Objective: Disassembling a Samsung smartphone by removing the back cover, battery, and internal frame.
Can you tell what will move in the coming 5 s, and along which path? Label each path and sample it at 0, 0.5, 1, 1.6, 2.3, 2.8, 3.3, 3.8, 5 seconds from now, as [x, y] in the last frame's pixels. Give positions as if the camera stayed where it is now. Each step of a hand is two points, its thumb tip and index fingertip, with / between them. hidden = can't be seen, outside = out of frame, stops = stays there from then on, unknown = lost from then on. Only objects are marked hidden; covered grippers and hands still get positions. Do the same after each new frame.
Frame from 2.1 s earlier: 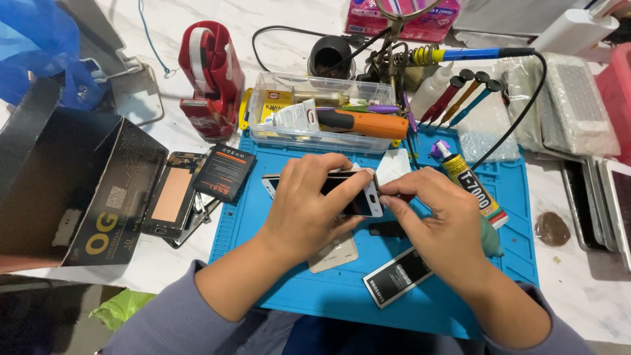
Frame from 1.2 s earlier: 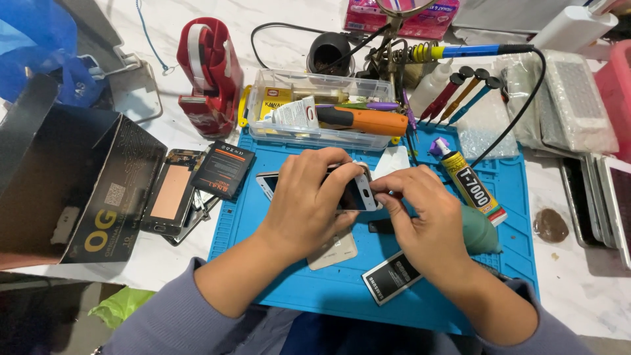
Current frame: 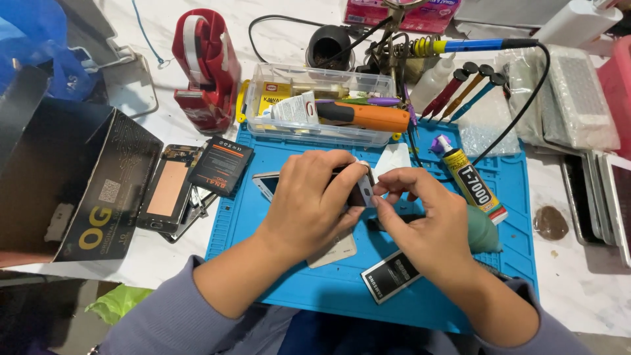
white Samsung smartphone: [317, 187] [318, 185] [316, 185] [321, 186] [321, 186] [324, 182] [329, 186] [323, 185] [392, 204]
left hand: [355, 194]/[361, 168] [362, 186]/[362, 156] [360, 181]/[366, 164] [364, 181]/[369, 164] [364, 186]/[366, 165] [353, 181]/[373, 172] [356, 190]/[353, 175] [363, 187]/[350, 178] [344, 162]/[356, 172]
right hand: [377, 198]/[382, 184] [375, 192]/[381, 179] [370, 192]/[368, 186] [374, 192]/[370, 188] [374, 194]/[370, 189] [378, 196]/[375, 188] [375, 195]/[371, 193] [374, 200]/[395, 193] [393, 211]/[392, 171]

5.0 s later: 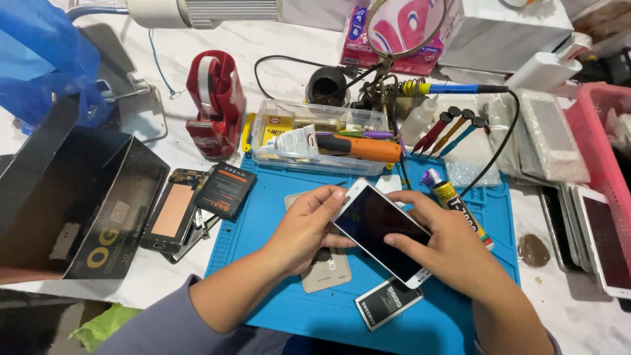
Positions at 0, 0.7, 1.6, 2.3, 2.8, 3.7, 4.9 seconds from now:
white Samsung smartphone: [386, 233] [378, 233] [381, 235] [382, 235] [386, 235] [390, 231] [373, 294]
left hand: [343, 192]/[354, 202] [344, 197]/[355, 198] [338, 196]/[352, 196] [348, 202]/[353, 205] [345, 201]/[358, 199] [345, 202]/[359, 196] [366, 241]/[372, 246]
right hand: [388, 239]/[386, 202] [382, 236]/[385, 202] [385, 237]/[388, 201] [386, 239]/[389, 202] [390, 240]/[392, 201] [396, 235]/[399, 200] [381, 242]/[382, 257]

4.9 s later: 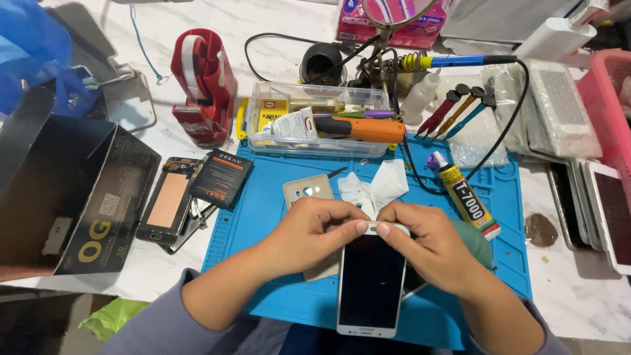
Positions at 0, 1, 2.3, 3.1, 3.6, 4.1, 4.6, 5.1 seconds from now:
white Samsung smartphone: [372, 279] [373, 267] [350, 210] [293, 160] [306, 171] [308, 187] [307, 197] [315, 220]
gold phone back cover: [312, 212] [312, 212] [312, 212] [314, 239] [346, 215] [354, 213] [373, 181] [371, 162]
left hand: [364, 225]/[371, 230] [361, 222]/[368, 224] [343, 200]/[357, 187] [282, 153]/[291, 131] [295, 165]/[300, 141] [294, 184]/[296, 162] [297, 187]/[309, 171] [326, 213]/[330, 202]
right hand: [379, 226]/[381, 241] [394, 234]/[404, 256] [396, 201]/[399, 192] [306, 281]/[324, 226] [374, 224]/[374, 212] [348, 244]/[356, 189] [383, 219]/[401, 161] [387, 208]/[421, 144]

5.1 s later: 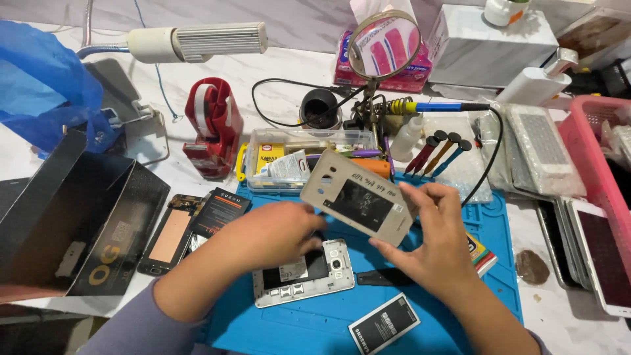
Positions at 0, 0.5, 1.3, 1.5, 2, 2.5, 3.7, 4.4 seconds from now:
gold phone back cover: [358, 199] [344, 163] [357, 165] [362, 163] [357, 163] [350, 179] [369, 200] [356, 188]
left hand: [317, 246]/[323, 235] [317, 228]/[327, 210] [280, 335]/[284, 293] [283, 343]/[291, 318] [280, 335]/[290, 319] [323, 191]/[304, 122] [367, 239]/[375, 196] [351, 216]/[364, 208]
right hand: [375, 242]/[405, 184] [360, 192]/[387, 156] [371, 204]/[404, 159] [378, 204]/[408, 155] [370, 202]/[403, 155] [356, 235]/[391, 182] [369, 216]/[379, 201] [386, 201]/[384, 197]

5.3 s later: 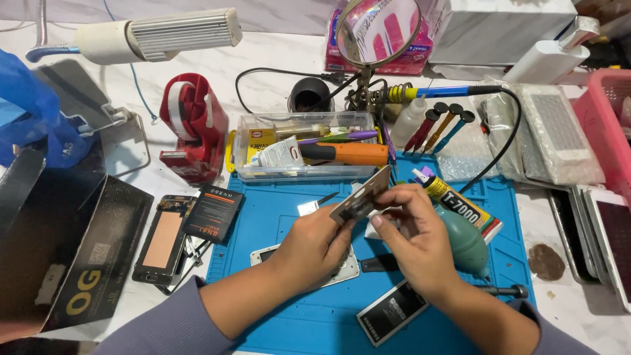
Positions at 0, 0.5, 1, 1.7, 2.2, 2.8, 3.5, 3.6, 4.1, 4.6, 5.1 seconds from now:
gold phone back cover: [361, 197] [353, 192] [352, 192] [350, 190] [354, 190] [362, 199] [373, 223] [373, 223] [356, 198] [373, 220] [364, 213]
left hand: [352, 225]/[359, 216] [349, 220]/[347, 228] [351, 222]/[356, 218] [350, 221]/[355, 217] [353, 226]/[356, 225] [357, 233]/[360, 221] [362, 240]/[376, 211] [362, 241]/[376, 212] [362, 229]/[362, 213] [361, 235]/[374, 206] [363, 244]/[360, 260]
right hand: [376, 218]/[376, 204] [371, 219]/[372, 196] [372, 221]/[372, 193] [371, 223]/[371, 194] [371, 224]/[374, 199] [374, 221]/[376, 205] [381, 216]/[385, 222] [379, 214]/[384, 223] [378, 208]/[377, 201] [380, 215]/[386, 218] [381, 222]/[386, 227]

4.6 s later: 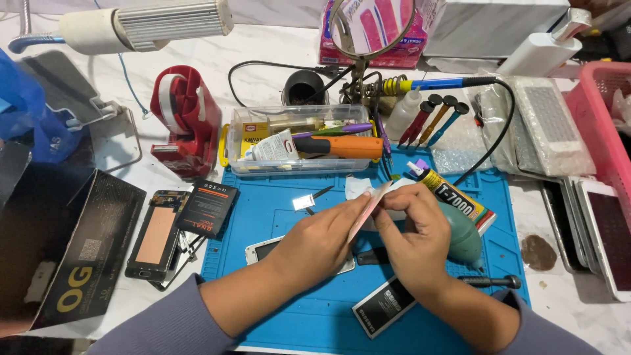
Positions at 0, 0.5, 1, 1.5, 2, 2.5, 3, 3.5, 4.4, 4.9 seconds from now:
gold phone back cover: [368, 211] [358, 205] [347, 191] [354, 203] [350, 204] [335, 195] [324, 192] [268, 163] [274, 188] [311, 210]
left hand: [356, 227]/[369, 198] [358, 236]/[355, 252] [351, 209]/[346, 238] [351, 223]/[372, 203] [336, 202]/[358, 221] [316, 177]/[335, 177] [303, 183]/[306, 139] [234, 152]/[232, 132] [243, 177]/[248, 176] [273, 197]/[284, 197]
right hand: [375, 206]/[381, 209] [376, 213]/[380, 219] [362, 207]/[379, 187] [363, 208]/[368, 211] [365, 212]/[363, 220] [360, 222]/[356, 221] [376, 214]/[363, 227] [369, 229]/[349, 227] [417, 203]/[415, 188] [361, 289]/[338, 234]

